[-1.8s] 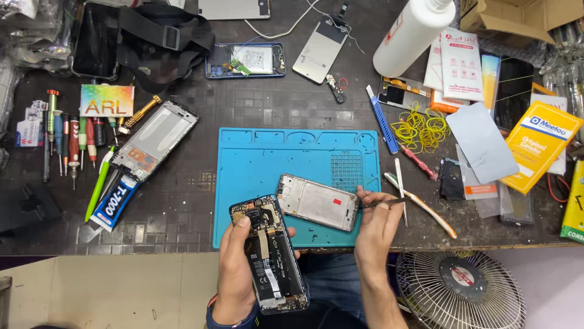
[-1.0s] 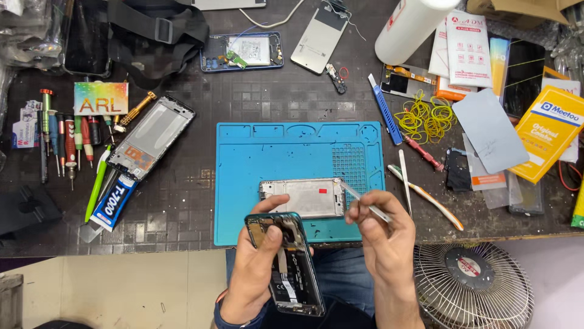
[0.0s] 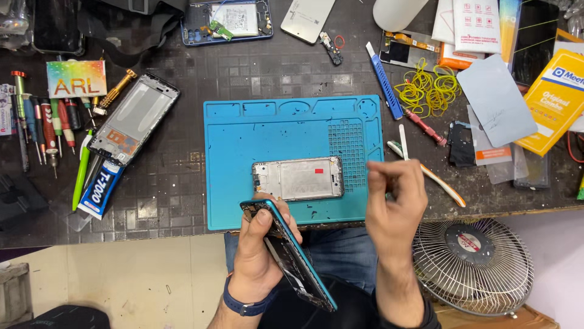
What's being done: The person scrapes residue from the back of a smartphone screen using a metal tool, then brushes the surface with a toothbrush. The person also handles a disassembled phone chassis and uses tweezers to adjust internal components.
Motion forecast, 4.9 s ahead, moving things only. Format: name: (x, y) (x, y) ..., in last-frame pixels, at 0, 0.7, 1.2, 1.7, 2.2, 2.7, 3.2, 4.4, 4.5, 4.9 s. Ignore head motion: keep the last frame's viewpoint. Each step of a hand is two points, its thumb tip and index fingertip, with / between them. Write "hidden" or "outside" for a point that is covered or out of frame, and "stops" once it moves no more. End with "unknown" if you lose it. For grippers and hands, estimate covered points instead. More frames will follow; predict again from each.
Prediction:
opened teal smartphone with exposed battery: (288, 255) (291, 254) (289, 241) (288, 241) (285, 238) (277, 232) (287, 226) (278, 203) (277, 199) (272, 166)
thin flat metal scraping blade: (385, 170) (377, 153) (351, 235) (343, 233) (342, 233) (319, 255) (392, 172) (433, 157) stops
left hand: (263, 214)/(273, 202) (266, 227)/(271, 214) (290, 231)/(279, 217) (291, 233)/(279, 218) (292, 227)/(282, 212) (288, 219)/(277, 212) (267, 197)/(268, 195) (287, 171)/(281, 160) (285, 166)/(285, 158) (279, 132)/(276, 125)
right hand: (371, 167)/(373, 167) (369, 155)/(368, 149) (328, 232)/(336, 227) (317, 233)/(324, 225) (315, 226)/(324, 221) (294, 238)/(305, 227) (396, 172)/(395, 173) (297, 170)/(301, 180) (290, 166)/(304, 173) (295, 131)/(297, 135)

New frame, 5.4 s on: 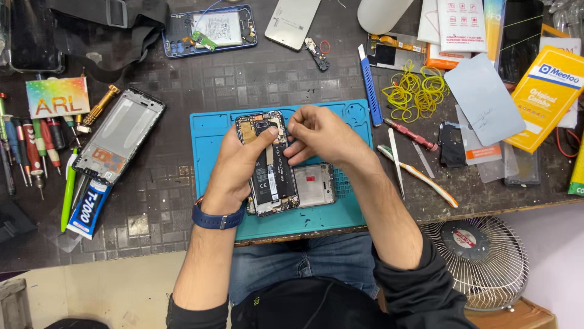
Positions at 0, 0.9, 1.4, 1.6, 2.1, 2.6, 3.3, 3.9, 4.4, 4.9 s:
opened teal smartphone with exposed battery: (267, 164) (257, 158) (263, 201) (278, 224) (279, 228) (296, 234) (288, 245) (279, 230) (271, 225) (269, 225)
small SIM card tray: (289, 135) (308, 112) stops
left hand: (275, 130)/(275, 125) (261, 121)/(257, 115) (264, 158)/(272, 143) (281, 175)/(284, 157) (268, 192)/(294, 171) (289, 225)/(303, 186) (243, 215)/(301, 194) (228, 196)/(288, 177) (220, 196)/(279, 172) (220, 197)/(277, 174)
right hand: (290, 125)/(290, 132) (315, 105)/(319, 109) (303, 157)/(301, 134) (296, 182)/(283, 175) (308, 192)/(315, 194) (320, 197)/(325, 189) (422, 166)/(431, 157) (356, 248)/(364, 231) (313, 278)/(314, 252) (310, 265)/(312, 250)

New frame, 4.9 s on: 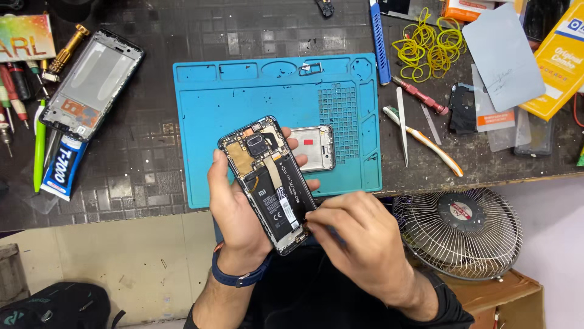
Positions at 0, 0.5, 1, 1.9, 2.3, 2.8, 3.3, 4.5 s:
opened teal smartphone with exposed battery: (268, 186) (278, 191) (279, 191) (283, 195) (285, 196) (284, 196) (285, 197) (295, 187)
left hand: (214, 153)/(278, 130) (231, 151)/(283, 136) (235, 151)/(287, 137) (237, 159)/(295, 150) (287, 183)/(306, 153) (288, 182)/(296, 167) (292, 190)/(304, 168) (304, 194)/(310, 160)
right hand: (311, 229)/(315, 213) (297, 170)/(292, 156) (294, 176)/(291, 163) (310, 160)/(311, 152) (319, 157)/(321, 146) (314, 165)/(309, 149) (316, 166)/(309, 157) (315, 160)/(320, 145)

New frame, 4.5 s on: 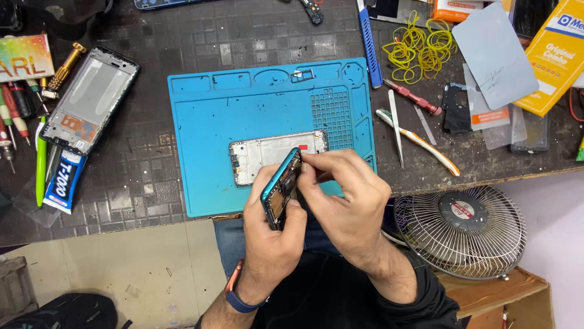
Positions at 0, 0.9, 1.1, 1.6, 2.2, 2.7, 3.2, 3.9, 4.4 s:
opened teal smartphone with exposed battery: (285, 194) (286, 193) (285, 193) (271, 201) (260, 196) (274, 205) (279, 207) (284, 208) (274, 201)
left hand: (294, 201)/(299, 166) (300, 193)/(301, 164) (296, 197)/(301, 169) (270, 183)/(281, 148) (252, 178)/(266, 143) (261, 192)/(278, 152) (266, 190)/(290, 170) (270, 189)/(293, 170) (252, 176)/(284, 146)
right hand: (304, 166)/(308, 152) (305, 165)/(312, 158) (312, 165)/(317, 160) (326, 176)/(326, 171) (386, 209)/(376, 212) (321, 183)/(319, 173) (299, 191)/(293, 177) (305, 178)/(303, 173) (315, 231)/(325, 198)

